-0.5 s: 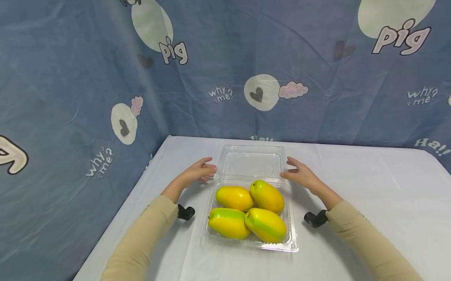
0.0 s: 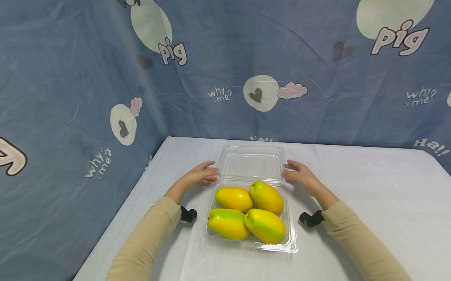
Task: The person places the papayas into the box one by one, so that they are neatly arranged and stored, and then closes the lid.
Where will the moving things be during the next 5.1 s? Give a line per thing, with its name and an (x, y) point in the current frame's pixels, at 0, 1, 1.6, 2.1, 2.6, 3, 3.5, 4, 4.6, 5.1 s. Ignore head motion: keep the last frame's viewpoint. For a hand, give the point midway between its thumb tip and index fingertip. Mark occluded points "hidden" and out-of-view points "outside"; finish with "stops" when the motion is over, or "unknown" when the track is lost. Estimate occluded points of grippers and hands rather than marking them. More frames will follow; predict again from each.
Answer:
clear plastic clamshell box: (251, 196) (252, 193) (252, 188) (251, 187) (251, 192) (251, 201) (250, 209) (250, 212) stops
left hand: (210, 166) (212, 162) (208, 159) (204, 157) (200, 163) (197, 173) (196, 185) (197, 199) (196, 212) (198, 219)
right hand: (277, 167) (277, 164) (281, 157) (284, 156) (286, 164) (287, 177) (287, 190) (286, 207) (287, 218) (284, 223)

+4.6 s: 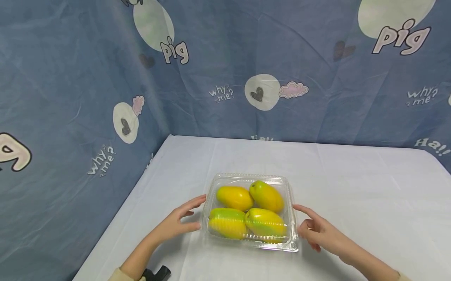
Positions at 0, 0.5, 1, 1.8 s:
clear plastic clamshell box: (250, 212) (250, 212) (250, 212) (253, 203)
left hand: (197, 210) (199, 216) (198, 235) (203, 226)
right hand: (287, 216) (285, 221) (284, 231) (285, 233)

